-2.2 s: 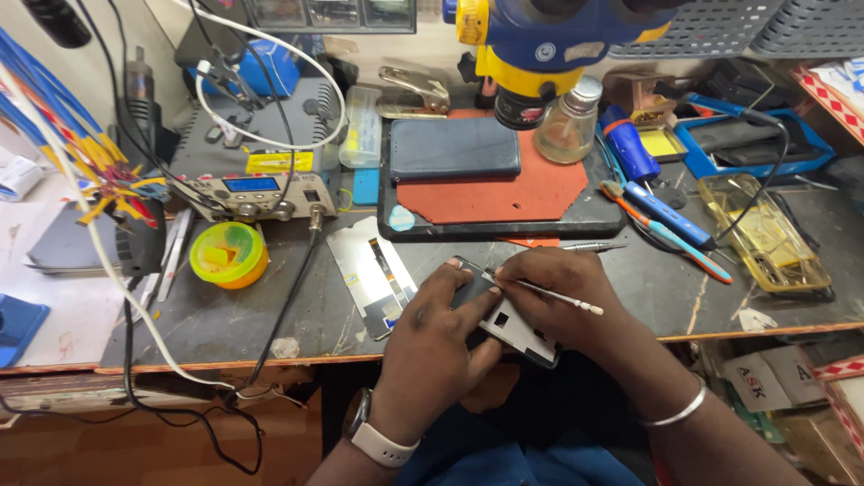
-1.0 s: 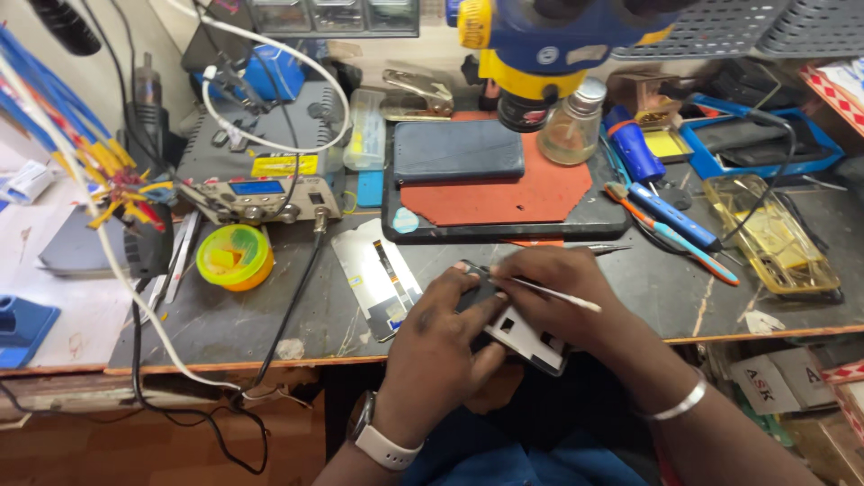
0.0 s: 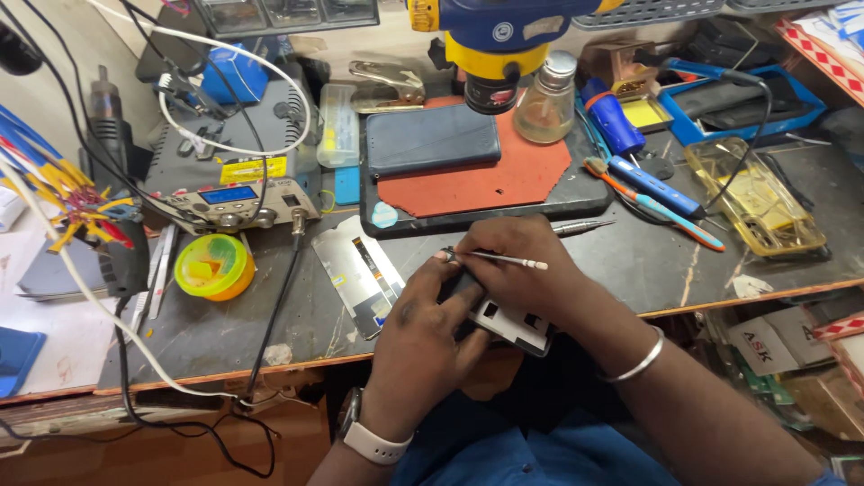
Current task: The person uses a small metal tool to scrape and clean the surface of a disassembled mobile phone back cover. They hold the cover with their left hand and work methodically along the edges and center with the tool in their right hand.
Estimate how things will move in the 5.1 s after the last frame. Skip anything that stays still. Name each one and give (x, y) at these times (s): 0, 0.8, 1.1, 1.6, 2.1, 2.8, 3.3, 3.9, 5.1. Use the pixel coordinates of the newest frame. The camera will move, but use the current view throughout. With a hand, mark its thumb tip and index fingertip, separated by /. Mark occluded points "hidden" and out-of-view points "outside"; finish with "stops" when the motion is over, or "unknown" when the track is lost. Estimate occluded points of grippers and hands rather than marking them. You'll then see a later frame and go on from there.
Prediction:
thin metal scraping tool: (497, 258) (563, 286) (502, 257) (542, 279) (497, 247) (532, 268) (610, 297) (562, 287) (539, 271)
left hand: (482, 327)/(481, 281) (483, 337)/(482, 286) (478, 335)/(479, 283) (502, 348)/(481, 282) (503, 344)/(480, 280) (503, 349)/(482, 282) (502, 351)/(479, 289) (504, 348)/(481, 283) (505, 342)/(482, 279)
right hand: (463, 260)/(469, 256) (517, 290)/(518, 278) (471, 262)/(471, 254) (499, 280)/(500, 271) (465, 254)/(464, 247) (497, 273)/(496, 264) (558, 295)/(561, 282) (525, 287)/(528, 279) (503, 275)/(506, 265)

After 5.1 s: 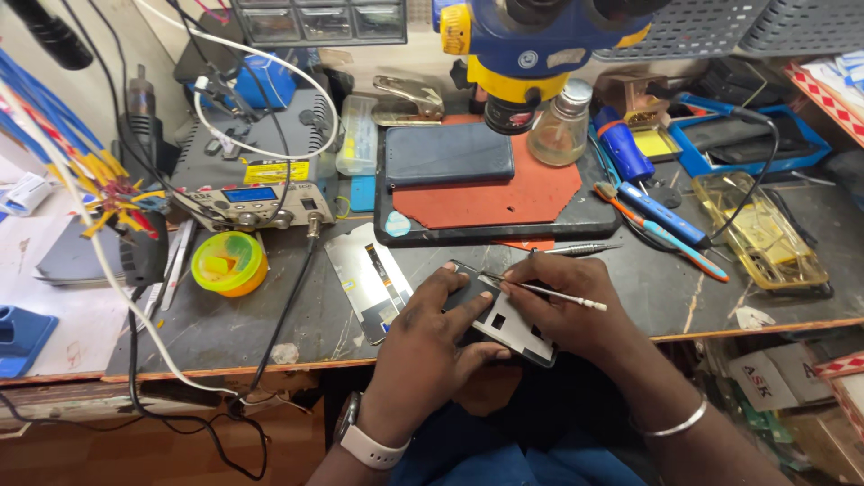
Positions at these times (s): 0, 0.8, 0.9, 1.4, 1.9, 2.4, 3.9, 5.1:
thin metal scraping tool: (544, 290) (584, 311) (580, 308) (592, 315) (594, 311) (583, 306) (521, 277) (513, 274)
right hand: (508, 291)/(512, 281) (539, 305)/(544, 294) (537, 305)/(542, 294) (546, 309)/(552, 299) (544, 303)/(551, 295) (537, 302)/(544, 292) (490, 279)/(492, 273) (482, 277)/(488, 269)

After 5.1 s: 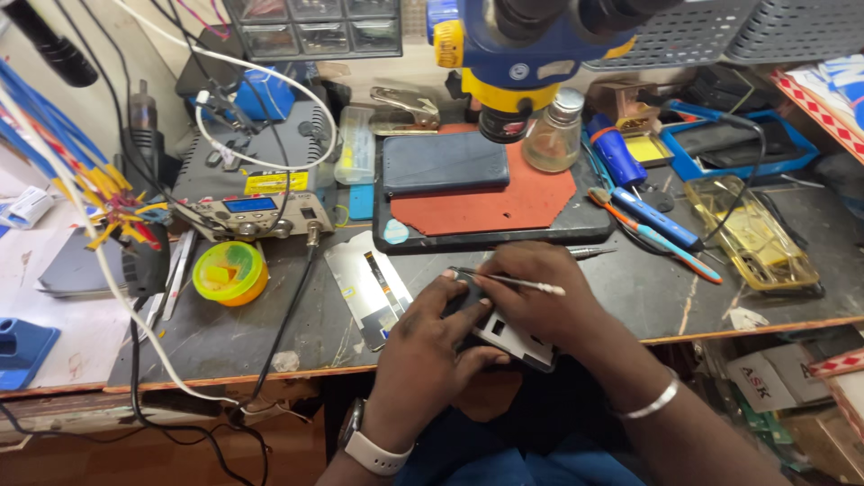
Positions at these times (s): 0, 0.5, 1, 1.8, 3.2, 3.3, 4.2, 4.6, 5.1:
thin metal scraping tool: (510, 279) (554, 296) (608, 323) (564, 304) (623, 331) (620, 329) (570, 308) (575, 310) (605, 315)
right hand: (480, 282)/(486, 275) (516, 297)/(523, 290) (558, 320)/(567, 311) (523, 302)/(531, 295) (571, 322)/(578, 312) (567, 319)/(576, 309) (531, 303)/(532, 294) (533, 304)/(536, 295) (557, 309)/(563, 301)

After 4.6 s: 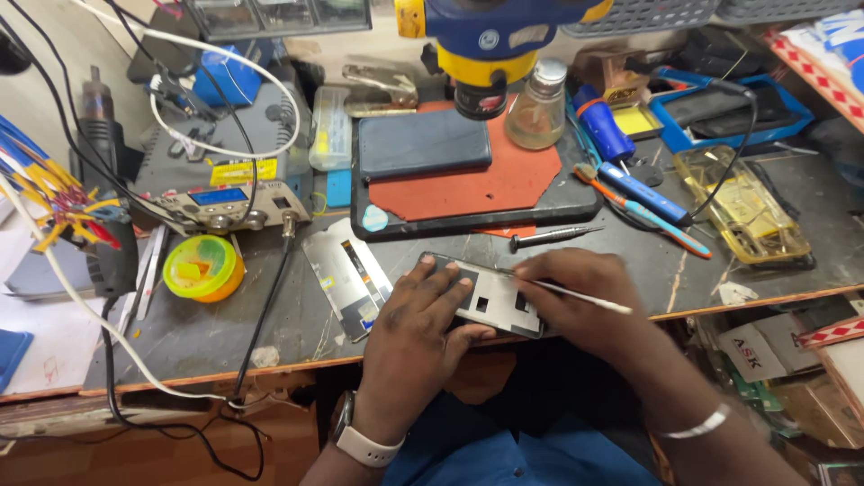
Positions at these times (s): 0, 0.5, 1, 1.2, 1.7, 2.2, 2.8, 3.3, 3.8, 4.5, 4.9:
thin metal scraping tool: (564, 290) (594, 294) (606, 290) (547, 271) (588, 290) (609, 297) (604, 295) (611, 292) (622, 287) (597, 299) (579, 293)
left hand: (490, 333)/(464, 281) (489, 331)/(466, 281) (496, 333)/(470, 282) (487, 329)/(465, 280) (489, 331)/(465, 283) (493, 334)/(467, 283) (489, 331)/(465, 284) (488, 330)/(466, 284) (489, 329)/(465, 284) (498, 341)/(483, 275) (492, 336)/(485, 275)
right hand: (521, 286)/(524, 277) (546, 290)/(552, 281) (552, 291)/(560, 278) (502, 276)/(507, 264) (537, 290)/(543, 281) (555, 295)/(563, 284) (552, 296)/(559, 286) (555, 293)/(565, 283) (567, 291)/(575, 280) (546, 296)/(557, 289) (529, 295)/(534, 284)

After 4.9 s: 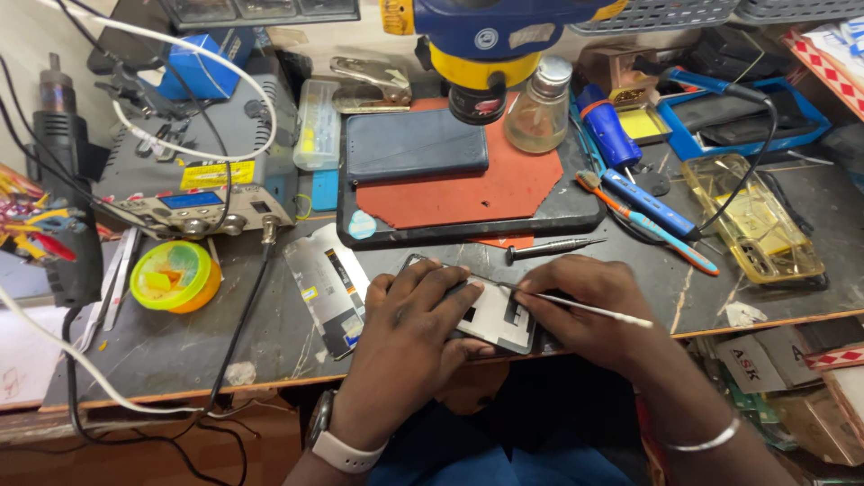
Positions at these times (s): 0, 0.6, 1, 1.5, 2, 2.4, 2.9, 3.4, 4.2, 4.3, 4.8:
black and silver phone cover: (470, 304) (475, 298) (467, 293) (467, 295) (467, 296) (468, 296) (467, 296) (461, 295) stops
thin metal scraping tool: (576, 305) (602, 297) (595, 282) (583, 275) (589, 289) (589, 291) (588, 297) (563, 293) (566, 268) (546, 267) (581, 297)
right hand: (525, 305)/(530, 294) (546, 294)/(551, 281) (541, 285)/(547, 273) (529, 284)/(537, 274) (536, 288)/(543, 277) (538, 290)/(543, 282) (536, 295)/(543, 285) (516, 292)/(519, 280) (515, 279)/(521, 269) (498, 276)/(505, 264) (532, 294)/(534, 283)

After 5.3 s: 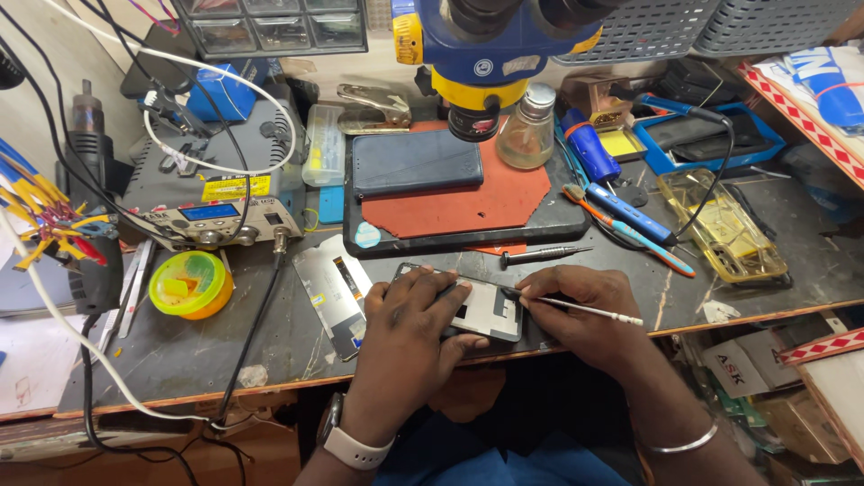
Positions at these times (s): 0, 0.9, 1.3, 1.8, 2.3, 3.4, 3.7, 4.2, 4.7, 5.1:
thin metal scraping tool: (572, 305) (529, 292) (585, 297) (545, 280) (556, 282) (553, 280) (572, 292) (543, 285) (540, 280) (644, 262)
right hand: (527, 302)/(529, 293) (494, 298)/(495, 285) (531, 301)/(537, 290) (498, 286)/(504, 277) (508, 288)/(516, 280) (502, 288)/(512, 279) (516, 287)/(524, 280) (500, 289)/(508, 281) (496, 285)/(501, 273) (629, 273)/(625, 257)

